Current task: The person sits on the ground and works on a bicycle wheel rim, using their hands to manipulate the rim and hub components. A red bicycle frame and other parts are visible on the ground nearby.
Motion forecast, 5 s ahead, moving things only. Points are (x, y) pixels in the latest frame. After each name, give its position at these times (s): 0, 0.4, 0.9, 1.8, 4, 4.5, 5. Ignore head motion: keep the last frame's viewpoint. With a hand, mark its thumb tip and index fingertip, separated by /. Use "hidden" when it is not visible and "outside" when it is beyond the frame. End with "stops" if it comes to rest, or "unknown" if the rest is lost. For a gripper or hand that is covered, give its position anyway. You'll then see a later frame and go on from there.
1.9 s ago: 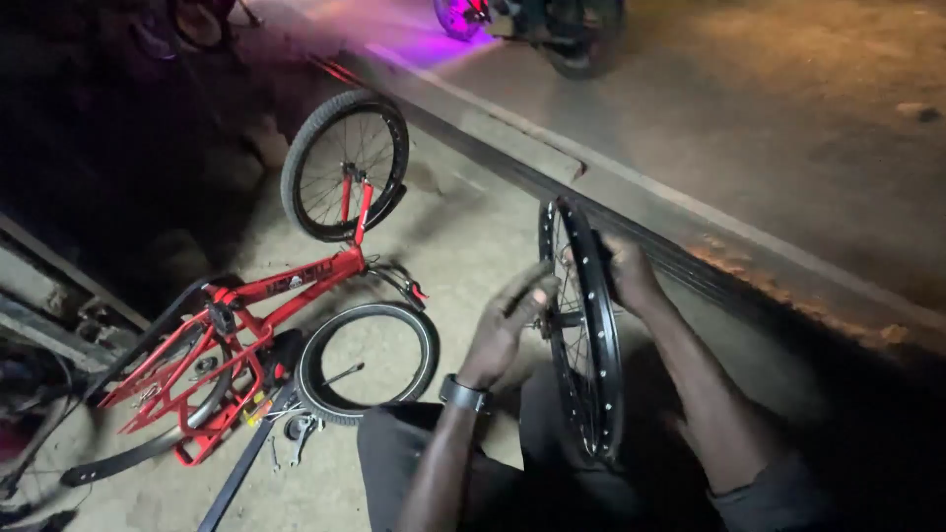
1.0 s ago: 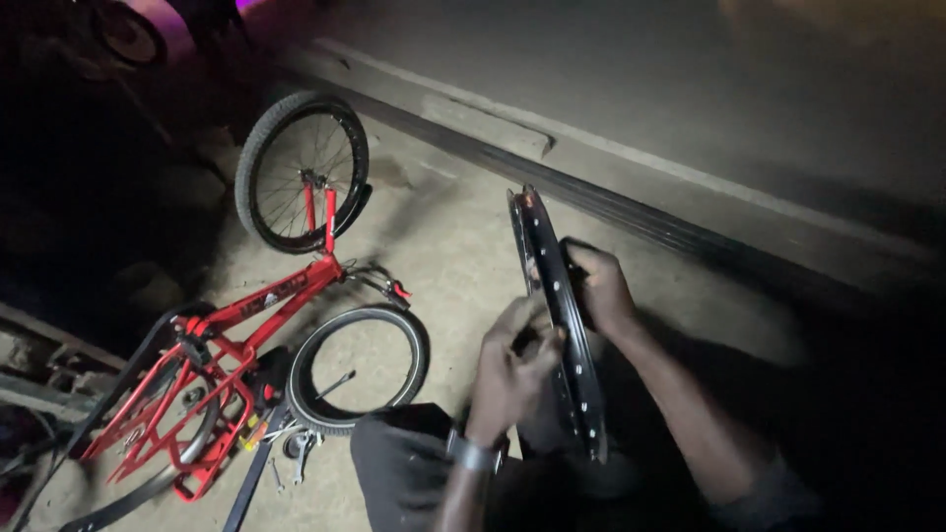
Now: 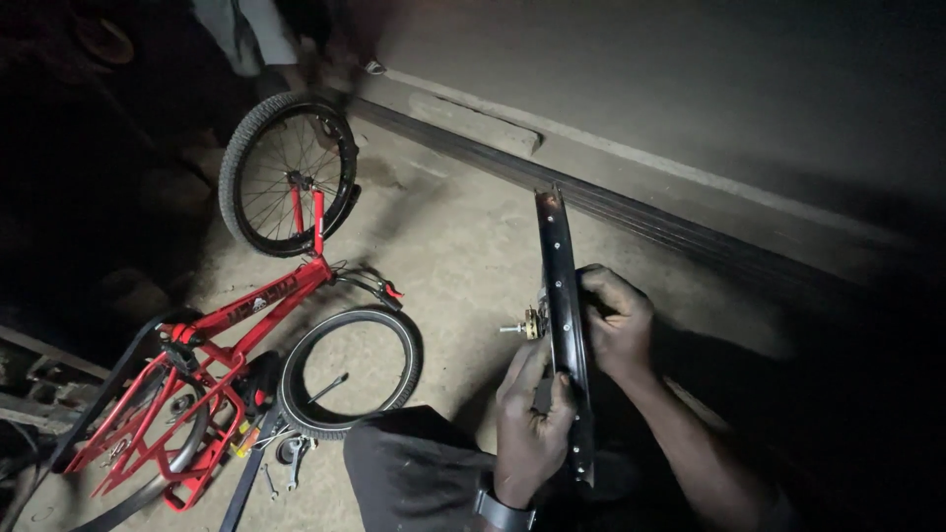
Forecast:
black spoked bicycle wheel without tire: (563, 334) (564, 326) (565, 319) (563, 315) (656, 300) (635, 310) (624, 312)
left hand: (562, 373)/(561, 335) (568, 345)/(566, 308) (571, 297)/(575, 269) (550, 319)/(568, 294) (672, 408)/(664, 362) (639, 335)/(630, 294) (624, 346)/(621, 306)
right hand: (583, 296)/(582, 289) (589, 272)/(594, 259) (581, 263)/(576, 247) (585, 303)/(561, 280) (683, 311)/(691, 286) (646, 331)/(654, 292) (651, 304)/(634, 309)

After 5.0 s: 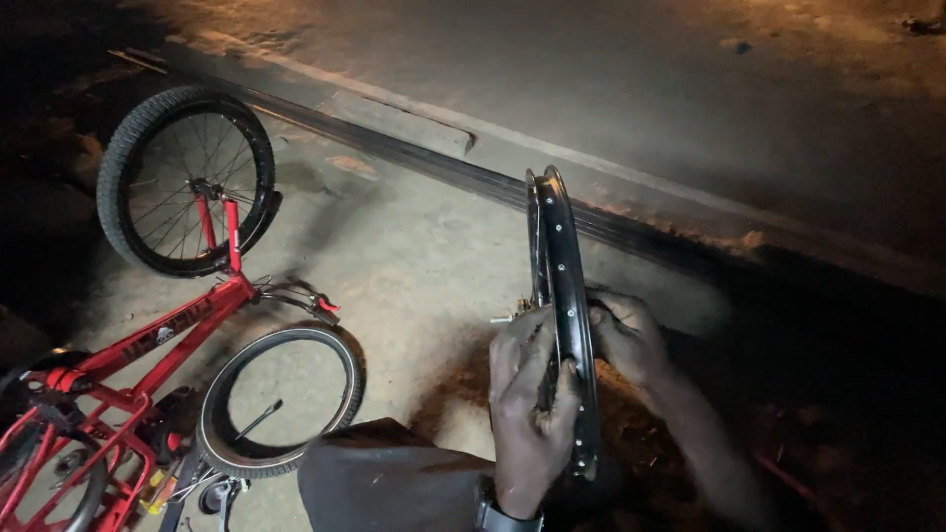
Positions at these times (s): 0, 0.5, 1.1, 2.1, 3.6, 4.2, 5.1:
black spoked bicycle wheel without tire: (563, 321) (568, 323) (569, 338) (556, 352) stops
left hand: (566, 364)/(559, 319) (573, 377)/(567, 329) (584, 375)/(552, 315) (573, 386)/(556, 319) (587, 396)/(581, 327) (584, 386)/(577, 320) (587, 386)/(560, 322)
right hand: (589, 307)/(572, 313) (582, 303)/(571, 300) (600, 361)/(582, 355) (586, 389)/(557, 368) (583, 379)/(555, 373) (583, 377)/(562, 382) (588, 378)/(575, 390)

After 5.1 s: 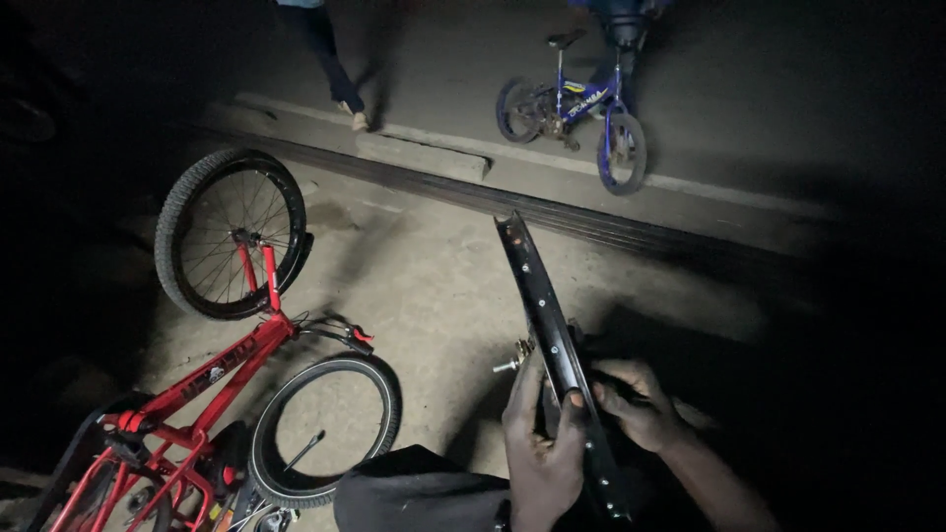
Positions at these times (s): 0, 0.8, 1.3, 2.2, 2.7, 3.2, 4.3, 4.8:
black spoked bicycle wheel without tire: (559, 362) (562, 355) (556, 354) (563, 339) (558, 342) (554, 340) (561, 355) (571, 360)
left hand: (577, 392)/(553, 334) (580, 382)/(533, 319) (568, 391)/(536, 332) (564, 332)/(542, 280) (555, 344)/(536, 290) (547, 356)/(531, 302) (556, 371)/(533, 308) (575, 389)/(563, 314)
right hand: (594, 386)/(587, 399) (598, 367)/(580, 363) (581, 342)/(572, 309) (559, 309)/(554, 273) (548, 307)/(541, 297) (548, 291)/(542, 303) (573, 319)/(569, 330) (576, 332)/(568, 306)

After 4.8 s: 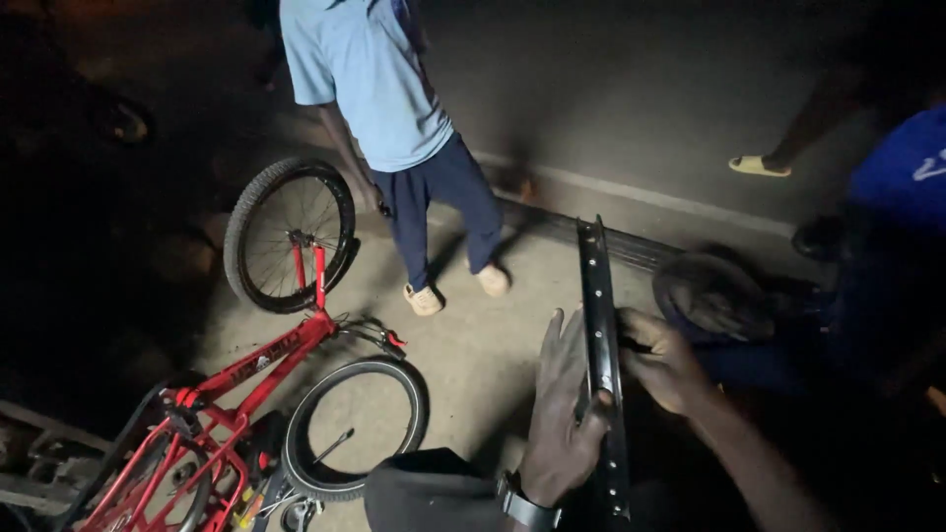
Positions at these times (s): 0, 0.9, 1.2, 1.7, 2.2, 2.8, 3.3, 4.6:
black spoked bicycle wheel without tire: (603, 366) (618, 355) (605, 345) (610, 355) (600, 353) (597, 351) (584, 354) (579, 344)
left hand: (606, 388)/(598, 318) (629, 398)/(590, 335) (607, 402)/(572, 337) (609, 436)/(596, 337) (594, 436)/(581, 336) (588, 421)/(536, 337) (578, 408)/(559, 335) (584, 375)/(567, 322)
right hand: (609, 342)/(603, 317) (612, 358)/(628, 353) (627, 363)/(616, 362) (624, 377)/(632, 345) (617, 381)/(627, 341) (607, 366)/(628, 371) (609, 366)/(605, 365) (621, 335)/(620, 334)

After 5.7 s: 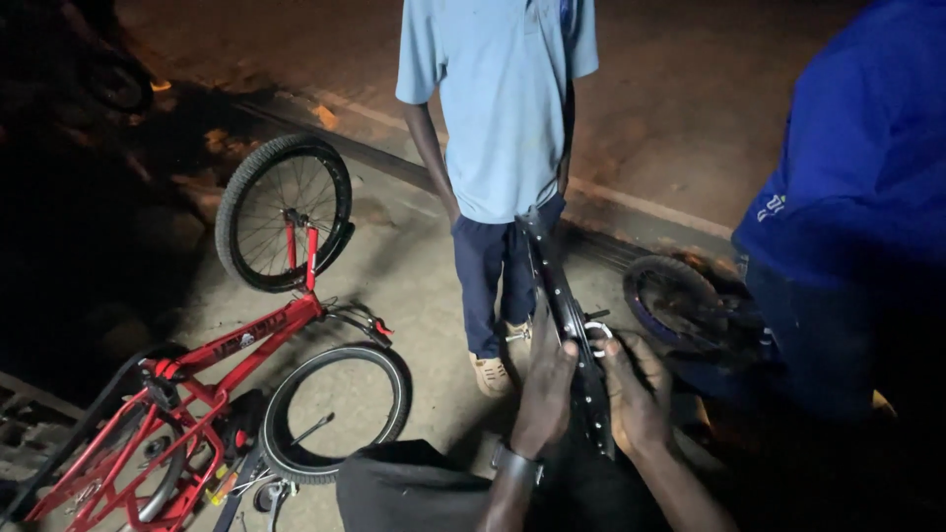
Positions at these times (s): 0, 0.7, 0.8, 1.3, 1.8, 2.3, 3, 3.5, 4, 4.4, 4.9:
black spoked bicycle wheel without tire: (568, 334) (572, 345) (571, 346) (587, 359) (594, 354) (591, 350) (586, 349) (594, 351) (609, 356) stops
left hand: (571, 339)/(555, 292) (580, 367)/(556, 314) (577, 369)/(559, 316) (604, 422)/(582, 357) (617, 401)/(571, 312) (599, 400)/(572, 314) (590, 414)/(566, 326) (594, 425)/(578, 322) (623, 406)/(580, 331) (609, 384)/(562, 314) (612, 375)/(572, 311)
right hand: (613, 343)/(603, 339) (617, 344)/(611, 333) (617, 344)/(615, 341) (610, 345)/(610, 335) (613, 332)/(619, 312) (606, 335)/(609, 309) (608, 345)/(605, 320) (604, 341)/(616, 301) (638, 325)/(645, 320) (631, 329)/(617, 287) (620, 309)/(641, 308)

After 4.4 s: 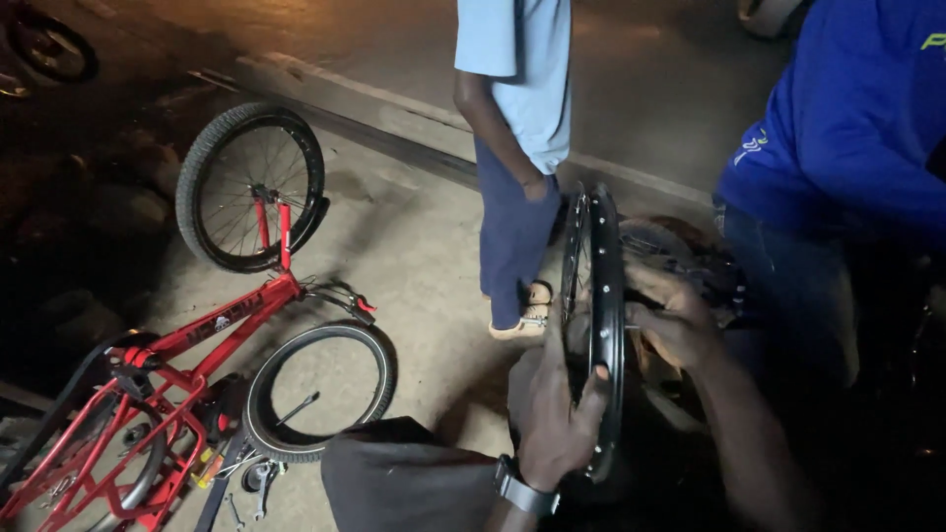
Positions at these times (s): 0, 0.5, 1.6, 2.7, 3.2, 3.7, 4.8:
black spoked bicycle wheel without tire: (593, 328) (595, 326) (591, 317) (573, 319) (579, 328) (578, 325) (575, 306)
small round metal spoke wrench: hidden hidden hidden (605, 273) (608, 333) hidden hidden
left hand: (600, 366)/(549, 293) (602, 355)/(559, 289) (620, 418)/(603, 332) (591, 441)/(563, 360) (581, 476)/(548, 382) (571, 470)/(569, 383) (614, 419)/(549, 301)
right hand: (619, 305)/(603, 261) (606, 283)/(628, 282) (625, 287)/(626, 289) (601, 290)/(612, 256) (593, 337)/(604, 313) (594, 335)/(592, 312) (594, 300)/(583, 297)

